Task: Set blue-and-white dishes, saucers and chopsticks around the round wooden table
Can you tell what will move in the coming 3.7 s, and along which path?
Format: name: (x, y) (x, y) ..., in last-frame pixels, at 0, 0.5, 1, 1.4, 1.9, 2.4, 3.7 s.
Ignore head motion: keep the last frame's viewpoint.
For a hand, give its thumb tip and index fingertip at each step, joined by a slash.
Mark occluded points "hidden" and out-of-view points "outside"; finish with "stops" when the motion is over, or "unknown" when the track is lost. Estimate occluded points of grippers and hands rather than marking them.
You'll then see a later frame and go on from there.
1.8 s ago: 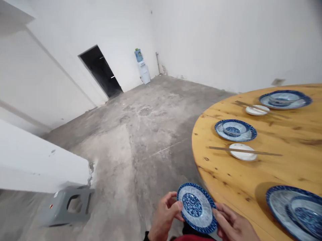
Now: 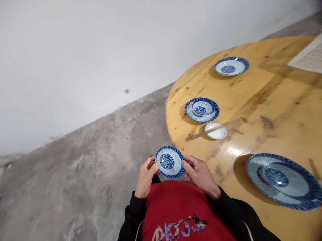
small blue-and-white bowl: (170, 162) (159, 117) (169, 82) (191, 79) (209, 58) (234, 55) (235, 60)
left hand: (159, 162)/(160, 158) (152, 113)/(156, 116) (165, 78)/(167, 84) (191, 70)/(191, 79) (211, 51)/(210, 61) unknown
right hand: (180, 161)/(180, 164) (166, 119)/(166, 125) (176, 86)/(173, 91) (193, 83)/(193, 91) (208, 59)/(204, 65) (228, 61)/(229, 60) (232, 64)/(232, 64)

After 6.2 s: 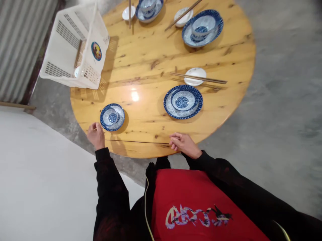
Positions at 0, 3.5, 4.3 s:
left hand: (98, 126)/(100, 125) outside outside
right hand: (170, 140)/(169, 138) outside outside

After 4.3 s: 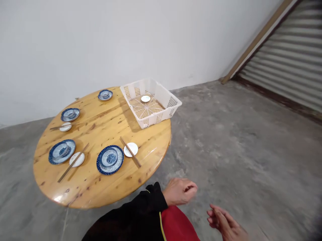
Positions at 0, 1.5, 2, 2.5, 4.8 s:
pair of wooden chopsticks: hidden hidden hidden (163, 109) (157, 110)
left hand: (194, 191)/(198, 193) (147, 131)/(148, 130) (143, 128)/(144, 128) (145, 129)/(146, 128) (144, 113)/(145, 112)
right hand: (215, 207)/(212, 208) (160, 110)/(161, 110) (161, 110)/(161, 111) (159, 110)/(160, 110) (155, 110)/(155, 111)

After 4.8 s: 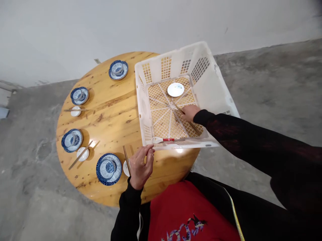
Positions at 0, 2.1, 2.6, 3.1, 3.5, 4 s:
small white saucer: (176, 90) (180, 82) (140, 166) outside outside (39, 235)
pair of wooden chopsticks: (184, 116) hidden hidden outside (85, 238) (43, 233)
left hand: (150, 151)/(154, 146) (173, 88)/(177, 89) (127, 175)/(130, 181) outside outside outside

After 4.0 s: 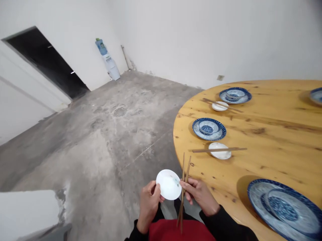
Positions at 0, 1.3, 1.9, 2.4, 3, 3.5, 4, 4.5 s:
small white saucer: (169, 185) (155, 81) (170, 65) (197, 56) (232, 36) (254, 34) (303, 28) outside
pair of wooden chopsticks: (184, 190) (165, 85) (176, 77) (201, 60) (236, 47) (248, 45) (280, 47) (300, 55)
left hand: (161, 182)/(160, 194) (152, 84)/(151, 88) (169, 69)/(167, 71) (194, 59)/(190, 63) (229, 42)/(224, 44) (250, 40)/(244, 43) (298, 35)/(289, 39) (320, 58)/(313, 57)
right hand: (178, 180)/(182, 190) (164, 83)/(163, 88) (176, 75)/(176, 79) (204, 56)/(200, 62) (235, 45)/(232, 50) (250, 42)/(247, 47) (290, 40)/(276, 51) (313, 48)/(293, 61)

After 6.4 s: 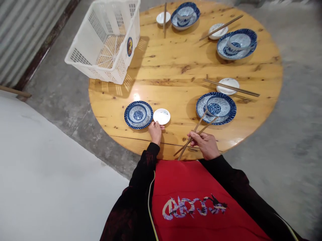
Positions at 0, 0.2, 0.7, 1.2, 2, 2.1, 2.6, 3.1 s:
pair of wooden chopsticks: (194, 135) (192, 132) (178, 131) (166, 131) (164, 126) (163, 126) (163, 124) (162, 120)
left hand: (157, 121)/(160, 124) (158, 121)/(160, 124) (162, 128)/(164, 133) (169, 137)/(171, 142) (166, 132)/(168, 138) (166, 131)/(168, 137) (166, 129)/(168, 136) (164, 124)/(166, 130)
right hand: (189, 132)/(188, 136) (185, 131)/(185, 135) (171, 127)/(174, 131) (160, 126)/(165, 129) (160, 124)/(165, 130) (160, 123)/(165, 130) (160, 124)/(166, 130) (163, 124)/(168, 130)

